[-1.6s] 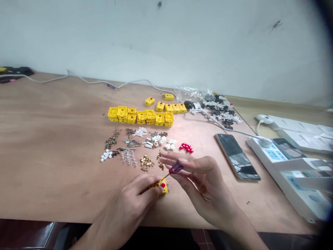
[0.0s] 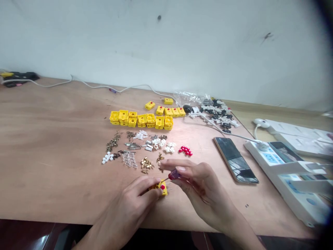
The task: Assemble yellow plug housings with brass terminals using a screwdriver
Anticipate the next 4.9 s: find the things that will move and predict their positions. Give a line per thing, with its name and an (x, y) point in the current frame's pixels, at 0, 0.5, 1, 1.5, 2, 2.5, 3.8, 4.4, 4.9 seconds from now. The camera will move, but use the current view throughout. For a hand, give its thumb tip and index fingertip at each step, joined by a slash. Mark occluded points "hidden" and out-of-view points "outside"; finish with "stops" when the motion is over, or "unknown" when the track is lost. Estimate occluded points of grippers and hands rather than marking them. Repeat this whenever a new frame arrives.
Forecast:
purple-handled screwdriver: (171, 176) (171, 178) (172, 178) (171, 174) (164, 121) (154, 119) (185, 169) (186, 169) (184, 188)
yellow plug housing with red button: (161, 188) (161, 188) (161, 188) (160, 188) (158, 188) (158, 190) (156, 184) stops
left hand: (159, 198)/(168, 192) (159, 198)/(167, 193) (159, 198)/(169, 190) (161, 196)/(170, 189) (157, 196)/(169, 192) (157, 198)/(168, 194) (155, 192)/(160, 187) (155, 193)/(161, 186) (155, 194)/(163, 188)
right hand: (176, 182)/(177, 174) (177, 181)/(174, 179) (173, 180)/(179, 179) (171, 181)/(179, 173) (163, 126)/(172, 116) (153, 123)/(159, 115) (189, 172)/(204, 162) (190, 172)/(206, 163) (187, 191)/(209, 189)

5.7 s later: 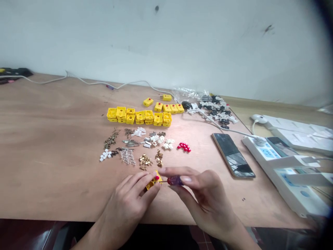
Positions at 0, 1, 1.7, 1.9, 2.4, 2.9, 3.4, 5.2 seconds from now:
purple-handled screwdriver: (171, 181) (174, 177) (172, 178) (173, 177) (173, 178) (173, 180) (173, 178) (164, 130)
left hand: (155, 191)/(161, 183) (154, 191)/(161, 182) (154, 190)/(160, 183) (153, 191)/(159, 183) (153, 188)/(159, 181) (152, 189)/(160, 183) (153, 190)/(160, 183) (125, 182)/(132, 182)
right hand: (175, 189)/(181, 181) (172, 183)/(190, 176) (174, 183)/(184, 179) (174, 182)/(179, 173) (178, 181)/(186, 178) (174, 184)/(187, 181) (173, 186)/(184, 176) (157, 134)/(166, 120)

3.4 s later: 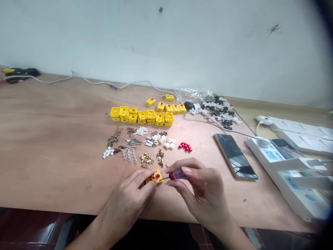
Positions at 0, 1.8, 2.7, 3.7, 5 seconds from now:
purple-handled screwdriver: (173, 176) (166, 129) (128, 115) (169, 162) (167, 161)
left hand: (154, 187)/(161, 181) (127, 179)/(133, 179) (129, 182)/(139, 177) (147, 176)/(150, 176) (145, 178)/(148, 176)
right hand: (173, 183)/(184, 173) (159, 133)/(167, 119) (127, 121)/(133, 111) (169, 169)/(184, 153) (167, 168)/(181, 154)

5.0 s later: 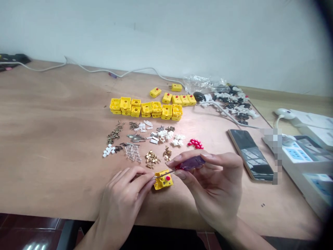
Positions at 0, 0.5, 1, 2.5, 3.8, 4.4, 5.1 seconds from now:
purple-handled screwdriver: (182, 167) (182, 168) (182, 167) (180, 172) (178, 174) (179, 173) (179, 176)
left hand: (151, 181)/(155, 178) (152, 181)/(155, 180) (152, 181)/(156, 180) (153, 182)/(157, 179) (152, 181)/(156, 179) (154, 180)/(158, 179) (155, 182)/(161, 179)
right hand: (180, 173)/(205, 161) (178, 176)/(205, 162) (178, 174)/(206, 161) (178, 178)/(203, 167) (179, 181)/(201, 170) (179, 179)/(204, 169) (178, 182)/(207, 175)

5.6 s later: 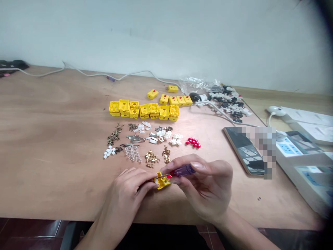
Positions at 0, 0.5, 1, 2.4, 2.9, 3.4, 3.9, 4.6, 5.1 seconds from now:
purple-handled screwdriver: (176, 172) (176, 175) (176, 177) (198, 210) (200, 226) (201, 220) (202, 222) (207, 233) (203, 232)
yellow plug housing with red button: (163, 181) (162, 180) (162, 179) (177, 201) (173, 198) stops
left hand: (155, 181)/(161, 180) (156, 181)/(160, 181) (159, 182)/(158, 180) (170, 201)/(172, 203) (169, 202)/(167, 203) (174, 208)/(170, 205) (173, 207)/(168, 204) (174, 209)/(171, 206) (174, 210)/(173, 206)
right hand: (177, 178)/(199, 168) (176, 181)/(198, 172) (172, 182)/(197, 174) (196, 208)/(235, 222) (199, 220)/(241, 245) (196, 218)/(241, 243) (190, 228)/(241, 239) (216, 230)/outside (210, 225)/(239, 248)

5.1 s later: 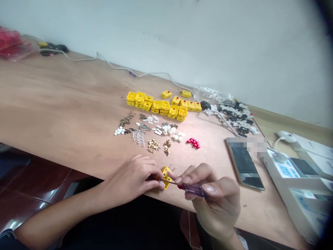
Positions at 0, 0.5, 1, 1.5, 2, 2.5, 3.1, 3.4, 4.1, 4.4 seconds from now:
purple-handled screwdriver: (185, 187) (185, 189) (184, 182) (183, 181) (183, 179) (180, 176) (177, 179) (178, 178) (172, 179) (177, 176)
right hand: (192, 189)/(208, 190) (185, 191)/(209, 194) (180, 185)/(211, 186) (176, 183)/(205, 183) (176, 183)/(200, 181) (178, 181)/(193, 176) (182, 183)/(186, 180) (175, 183)/(191, 181) (172, 184)/(177, 176) (177, 178)/(191, 175)

